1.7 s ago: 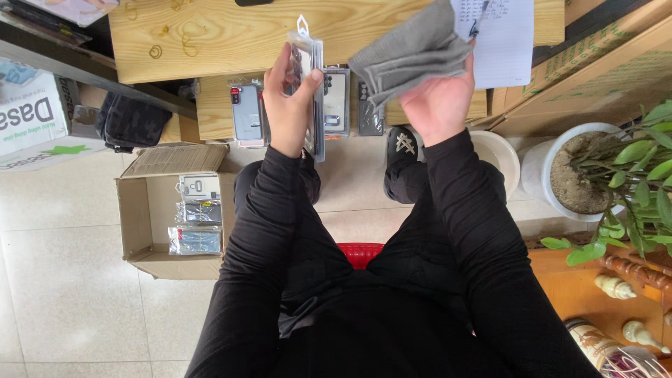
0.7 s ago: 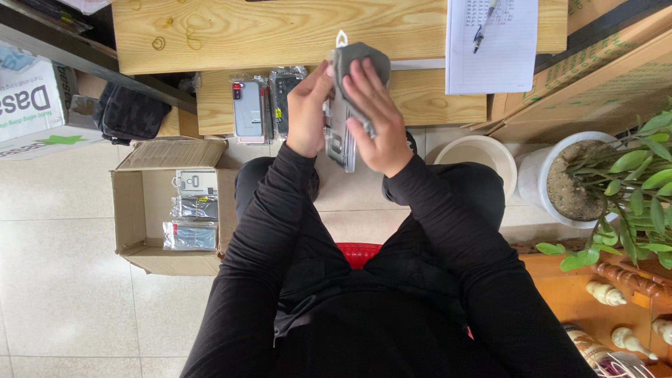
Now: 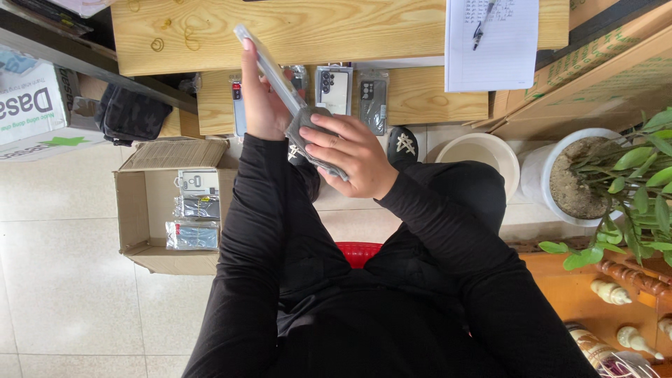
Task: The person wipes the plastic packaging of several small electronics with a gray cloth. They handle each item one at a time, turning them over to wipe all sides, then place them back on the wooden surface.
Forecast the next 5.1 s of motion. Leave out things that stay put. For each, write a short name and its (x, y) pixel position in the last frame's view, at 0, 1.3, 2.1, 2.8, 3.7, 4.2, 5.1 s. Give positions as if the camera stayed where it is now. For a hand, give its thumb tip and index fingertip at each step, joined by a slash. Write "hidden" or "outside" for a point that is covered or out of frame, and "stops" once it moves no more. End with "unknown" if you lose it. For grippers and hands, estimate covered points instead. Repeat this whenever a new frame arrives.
gray cloth: (313, 136) (362, 108) (364, 82) (316, 129) (370, 115) (383, 87) (354, 61)
phone case in clear IRIS box: (278, 84) (344, 123) (352, 133) (281, 75) (320, 82) (297, 70) (350, 130)
left hand: (243, 52)/(275, 62) (357, 109)/(364, 73) (346, 96)/(367, 74) (227, 58)/(286, 33) (293, 66)/(301, 59) (275, 66)/(289, 42) (346, 88)/(365, 65)
right hand: (318, 169)/(307, 155) (378, 128)/(360, 94) (361, 134)/(356, 76) (312, 172)/(289, 144) (363, 100)/(359, 84) (404, 81)/(394, 70) (343, 117)/(348, 65)

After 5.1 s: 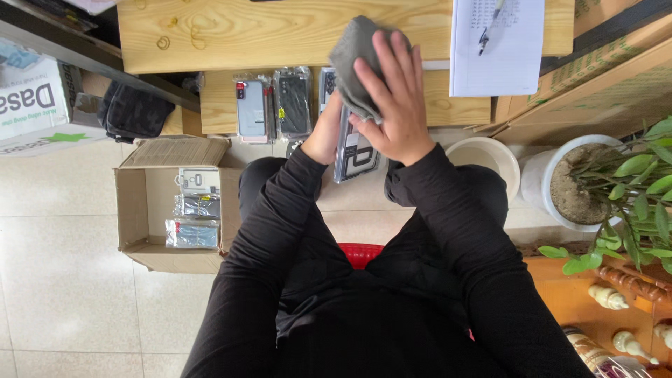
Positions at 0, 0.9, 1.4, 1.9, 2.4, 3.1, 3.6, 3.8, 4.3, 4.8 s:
gray cloth: (362, 63) (304, 129) (356, 146) (374, 116) (387, 102) (392, 86) (374, 79) (368, 74) (373, 85) (419, 83)
phone case in clear IRIS box: (357, 131) (268, 70) (283, 79) (361, 47) (354, 25) (359, 29) stops
left hand: (354, 90)/(372, 67) (222, 53)/(282, 26) (235, 46)/(293, 23) (350, 74)/(346, 58) (368, 84)/(334, 24) (363, 53)/(370, 57) (360, 66)/(353, 65) (356, 64)/(347, 63) (356, 68)/(339, 64) (374, 100)/(371, 113)
right hand: (350, 119)/(357, 67) (320, 175)/(295, 154) (370, 125)/(342, 108) (396, 90)/(393, 90) (407, 82)/(413, 96) (424, 62)/(415, 63) (404, 70)/(409, 58) (402, 71)/(408, 52) (420, 90)/(396, 52) (454, 45)/(440, 49)

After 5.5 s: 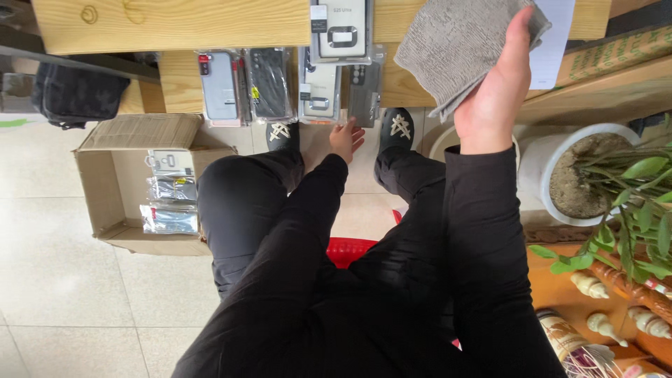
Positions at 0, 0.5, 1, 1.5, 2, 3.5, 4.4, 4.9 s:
gray cloth: (462, 47) (505, 19) (414, 71) (360, 66) (309, 120) (337, 122) (344, 112) (353, 104)
dark gray phone case in plastic bag: (364, 89) (405, 113) (356, 64) (341, 126) (275, 45) (231, 70) (251, 55) (261, 57)
left hand: (356, 117)/(353, 125) (392, 161)/(388, 143) (352, 113)/(353, 93) (342, 141)/(347, 73) (248, 77)/(257, 31) (181, 69)/(188, 41) (292, 76)/(282, 115) (309, 86)/(291, 131)
right hand: (530, 24)/(500, 2) (534, 12)/(526, 20) (421, 68)/(413, 51) (332, 120)/(335, 59) (284, 176)/(267, 138) (378, 110)/(350, 86) (358, 120)/(347, 94) (368, 114)/(355, 83)

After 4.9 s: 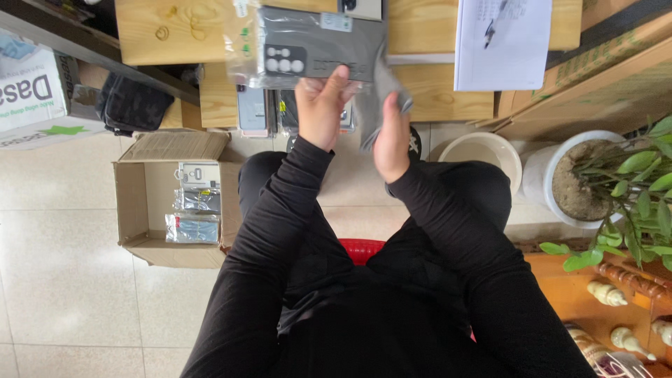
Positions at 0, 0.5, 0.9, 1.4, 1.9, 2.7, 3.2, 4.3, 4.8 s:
gray cloth: (380, 94) (376, 102) (395, 89) (388, 96) (362, 105) (404, 84) (384, 62) (381, 69) (431, 75)
dark gray phone case in plastic bag: (315, 47) (311, 46) (338, 61) (325, 54) (308, 47) (357, 70) (365, 107) (361, 97) (388, 107)
left hand: (347, 75)/(331, 112) (343, 75)/(326, 116) (371, 91)/(373, 93) (353, 85)/(324, 115) (311, 68)/(310, 45) (338, 79)/(345, 68) (362, 94)/(380, 74) (357, 94)/(380, 78) (382, 133)/(397, 97)
right hand: (394, 99)/(380, 79) (398, 99)/(374, 77) (412, 87)/(389, 71) (405, 97)/(388, 73) (368, 133)/(356, 82) (383, 126)/(380, 75) (373, 104)/(375, 58) (372, 114)/(370, 63) (447, 57)/(443, 42)

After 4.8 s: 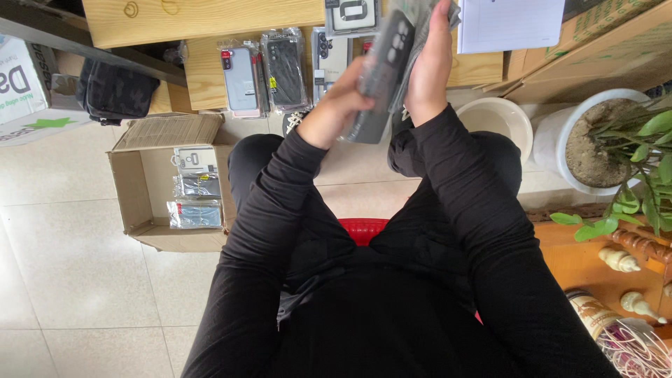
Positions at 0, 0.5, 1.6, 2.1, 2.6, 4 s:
gray cloth: (428, 37) (344, 99) (331, 78) (412, 46) (324, 94) (346, 63)
dark gray phone case in plastic bag: (380, 79) (318, 40) (325, 32) (357, 69) (320, 32) (348, 7)
left hand: (374, 110)/(390, 66) (329, 84)/(304, 59) (343, 58)/(324, 8) (346, 54)/(361, 18) (311, 51)/(342, 35) (311, 52)/(347, 27)
right hand: (446, 15)/outside (343, 117)/(319, 74) (340, 132)/(321, 76) (453, 55)/(436, 30) (328, 139)/(307, 88) (331, 107)/(323, 54)

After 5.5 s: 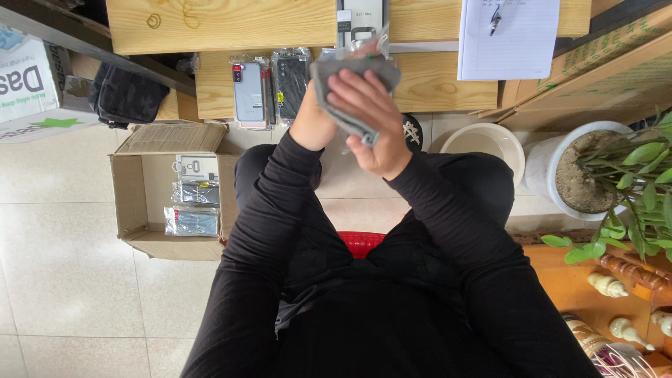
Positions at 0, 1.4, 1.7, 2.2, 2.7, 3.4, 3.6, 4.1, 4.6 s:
gray cloth: (355, 89) (387, 59) (366, 75) (406, 76) (400, 71) (353, 90) (385, 92) (361, 92) (407, 79)
dark gray phone case in plastic bag: (362, 63) (366, 111) (363, 104) (357, 93) (370, 109) (348, 136) (355, 115) (353, 120) (362, 94)
left hand: (361, 92)/(367, 72) (380, 98)/(374, 40) (373, 91)/(373, 58) (354, 94)/(350, 37) (361, 111)/(373, 49) (371, 89)/(367, 48) (353, 99)/(358, 39) (362, 88)/(349, 42) (358, 84)/(353, 40)
right hand: (355, 146)/(330, 98) (374, 89)/(376, 40) (349, 123)/(334, 79) (451, 81)/(422, 50) (433, 54)/(416, 43) (357, 132)/(323, 104) (423, 95)/(429, 74) (366, 114)/(343, 88) (439, 77)/(407, 43)

